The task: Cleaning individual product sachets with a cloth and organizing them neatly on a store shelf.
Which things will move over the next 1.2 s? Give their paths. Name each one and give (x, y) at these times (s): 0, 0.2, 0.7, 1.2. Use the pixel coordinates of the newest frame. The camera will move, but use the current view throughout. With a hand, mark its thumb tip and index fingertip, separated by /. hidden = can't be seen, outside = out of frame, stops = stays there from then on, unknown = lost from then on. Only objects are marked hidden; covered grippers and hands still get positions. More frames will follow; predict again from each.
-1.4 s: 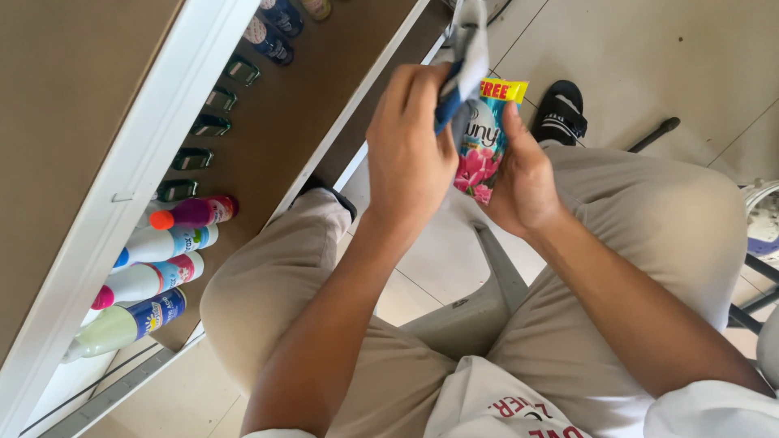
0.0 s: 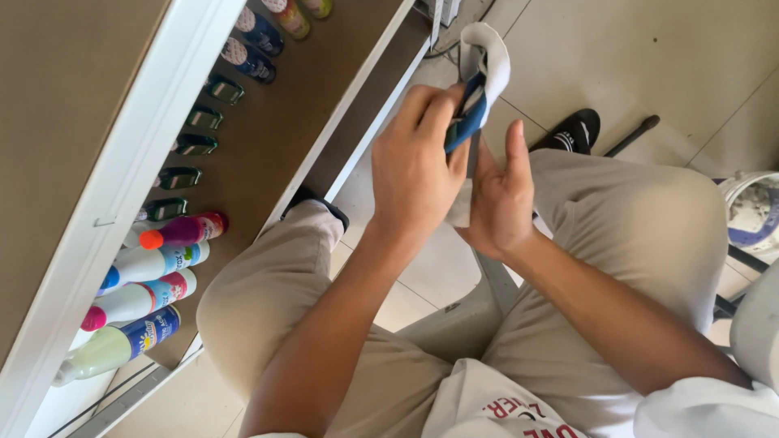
white and blue cloth: (478, 88) (506, 125) (471, 93) (459, 78)
Downy sachet with pink flowers: (472, 164) (466, 115) (480, 143) (454, 174)
left hand: (461, 118)/(468, 98) (477, 165)/(481, 132) (447, 128)/(454, 105) (437, 118)/(448, 88)
right hand: (535, 125)/(457, 111) (554, 98)/(476, 62) (495, 120)/(470, 95) (468, 135)/(430, 137)

